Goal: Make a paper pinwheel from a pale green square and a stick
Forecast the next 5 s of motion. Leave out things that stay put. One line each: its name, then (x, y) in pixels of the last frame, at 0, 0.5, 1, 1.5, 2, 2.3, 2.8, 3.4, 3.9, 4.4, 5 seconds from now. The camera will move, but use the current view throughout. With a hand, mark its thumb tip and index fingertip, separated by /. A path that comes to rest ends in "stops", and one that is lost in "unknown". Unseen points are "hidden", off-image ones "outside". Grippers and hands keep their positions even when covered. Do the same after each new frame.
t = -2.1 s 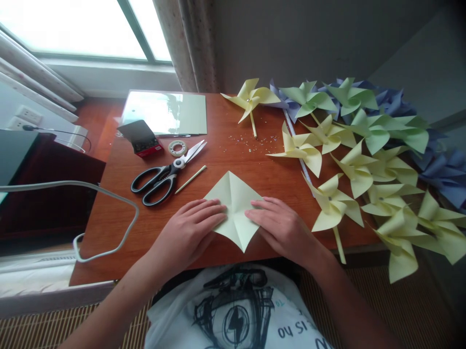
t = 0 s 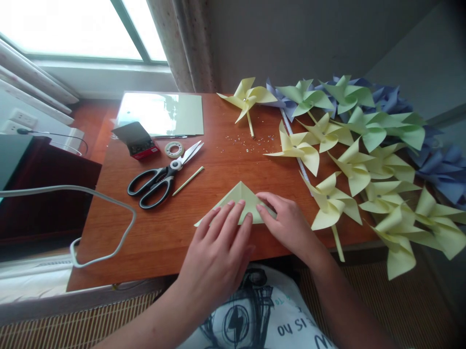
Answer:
pale green paper square: (241, 202) (233, 206) (229, 213) (232, 215) (247, 221) (245, 225) (248, 229) (249, 236) (249, 236) (246, 229) (235, 202)
left hand: (247, 244)/(252, 217) (256, 250)/(254, 220) (254, 250)/(250, 220) (245, 246)/(252, 222) (238, 241)/(251, 225) (240, 214)/(241, 217) (242, 215)/(242, 217) (245, 215)/(245, 218) (244, 215)/(245, 218) (239, 210)/(240, 213) (250, 235)/(249, 211)
right hand: (260, 206)/(253, 200) (243, 198)/(243, 182) (238, 199)/(238, 199) (240, 205)/(240, 202) (244, 210)/(241, 200) (244, 212)/(243, 210) (248, 207)/(248, 211) (250, 209)/(249, 212) (249, 209)/(249, 212) (248, 206)/(247, 209) (242, 182)/(238, 184)

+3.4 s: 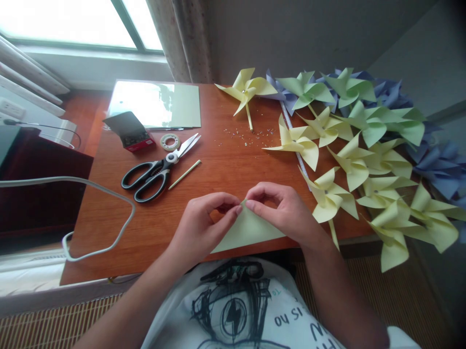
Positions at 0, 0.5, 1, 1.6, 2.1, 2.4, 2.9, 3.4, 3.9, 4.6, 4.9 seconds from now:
pale green paper square: (246, 230) (246, 230) (244, 223) (232, 196) (230, 196) (230, 195) (231, 197) (231, 196) (238, 197) stops
left hand: (242, 209)/(242, 212) (242, 209)/(243, 212) (236, 204)/(237, 207) (248, 229)/(246, 206) (250, 231)/(246, 205) (253, 235)/(246, 206) (268, 273)/(249, 210) (263, 267)/(251, 210) (263, 264)/(252, 210) (252, 264)/(244, 213) (209, 265)/(197, 218)
right hand: (247, 203)/(246, 206) (246, 203)/(246, 206) (245, 200)/(244, 203) (240, 176)/(236, 178) (239, 177)/(237, 179) (237, 177)/(235, 182) (236, 178)/(236, 182) (242, 190)/(236, 181) (279, 211)/(265, 195) (266, 235)/(252, 209) (265, 233)/(251, 211)

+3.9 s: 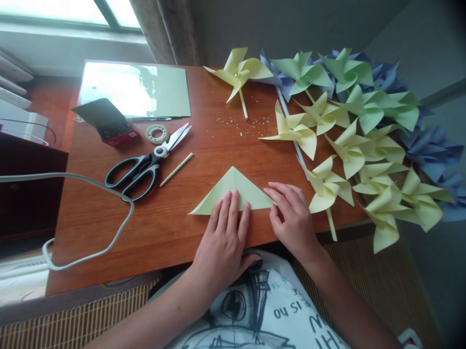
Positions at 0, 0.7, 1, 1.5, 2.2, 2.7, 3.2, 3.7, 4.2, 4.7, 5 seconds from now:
pale green paper square: (234, 191) (234, 192) (233, 194) (233, 194) (233, 191) (236, 197) (249, 181) (253, 186) (257, 192) (256, 199) (255, 206)
left hand: (263, 256)/(250, 203) (252, 257)/(241, 207) (208, 262)/(193, 215) (231, 259)/(219, 213) (255, 250)/(242, 207) (238, 239)/(241, 210) (243, 214)/(248, 209) (236, 194)/(235, 193) (250, 207)/(251, 206) (249, 207)/(252, 205) (247, 207)/(246, 202)
right hand: (277, 203)/(263, 187) (265, 228)/(251, 202) (264, 225)/(250, 204) (257, 210)/(248, 198) (257, 201)/(252, 187) (259, 203)/(256, 184) (274, 196)/(280, 181) (237, 248)/(242, 260) (255, 206)/(245, 194) stops

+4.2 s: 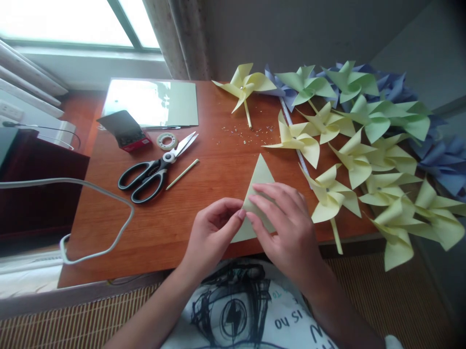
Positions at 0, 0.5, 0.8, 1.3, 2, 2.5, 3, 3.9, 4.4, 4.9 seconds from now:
pale green paper square: (256, 198) (255, 205) (254, 212) (252, 221) (253, 229) (254, 219) (252, 221) (250, 217) (237, 208) (222, 202)
left hand: (249, 212)/(251, 211) (248, 213)/(252, 210) (246, 212)/(246, 208) (244, 215)/(245, 205) (245, 217)/(246, 216) (239, 215)/(238, 216) (237, 216)/(237, 221) (228, 213)/(229, 218) (214, 207)/(215, 210) (197, 201)/(196, 201)
right hand: (254, 211)/(245, 199) (255, 214)/(248, 194) (254, 213)/(247, 197) (253, 216)/(244, 210) (254, 211)/(251, 216) (262, 200)/(261, 206) (262, 202)/(260, 206) (256, 198)/(254, 205) (250, 208)/(249, 215) (242, 213)/(245, 224)

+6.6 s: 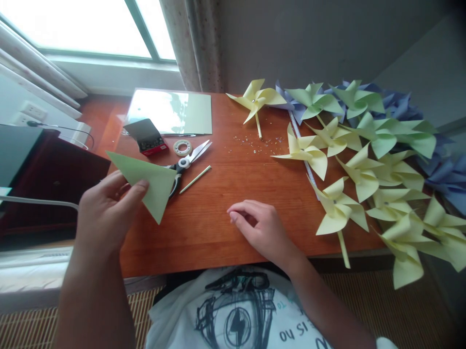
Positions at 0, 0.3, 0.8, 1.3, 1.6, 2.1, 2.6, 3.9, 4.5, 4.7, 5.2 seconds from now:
pale green paper square: (164, 188) (134, 183) (148, 186) (119, 191) (138, 190) (149, 190) (149, 192) (240, 172) (212, 159) stops
black-handled scissors: (179, 169) (179, 169) (179, 169) (178, 166) (184, 172) (187, 174) (199, 170) (284, 143) (256, 170) stops
pale green stick: (195, 179) (195, 179) (192, 184) (203, 163) stops
right hand: (232, 214)/(227, 219) (180, 190)/(173, 187) (198, 181)/(194, 185) (154, 188)/(154, 193) (177, 198)/(176, 203) (189, 192)/(192, 178) (201, 190)/(207, 182) (261, 171)/(272, 158) (250, 199)/(252, 180) (246, 203)/(250, 181) (247, 204)/(250, 180)

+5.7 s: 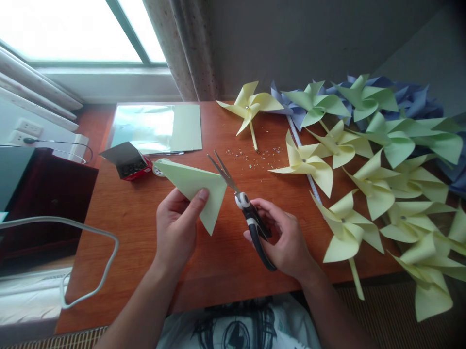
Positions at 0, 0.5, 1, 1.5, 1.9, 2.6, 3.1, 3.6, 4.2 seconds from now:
pale green paper square: (202, 187) (205, 188) (211, 192) (213, 196) (222, 200) (233, 197) (237, 218) (239, 218) (237, 231)
black-handled scissors: (248, 210) (264, 199) (276, 192) (273, 192) (274, 189) (250, 183) (260, 188) (304, 182) (269, 207)
left hand: (206, 191)/(207, 185) (209, 191)/(209, 185) (215, 195)/(216, 191) (220, 199)/(221, 195) (227, 201)/(230, 207) (235, 219)/(239, 186) (249, 228)/(246, 195) (235, 218)/(238, 190) (238, 215)/(244, 197)
right hand: (243, 238)/(246, 209) (255, 220)/(258, 202) (286, 197)/(267, 199) (283, 200)/(264, 198) (252, 212)/(265, 191) (234, 213)/(258, 181) (240, 210)/(260, 185) (272, 206)/(291, 181) (279, 219)/(279, 193)

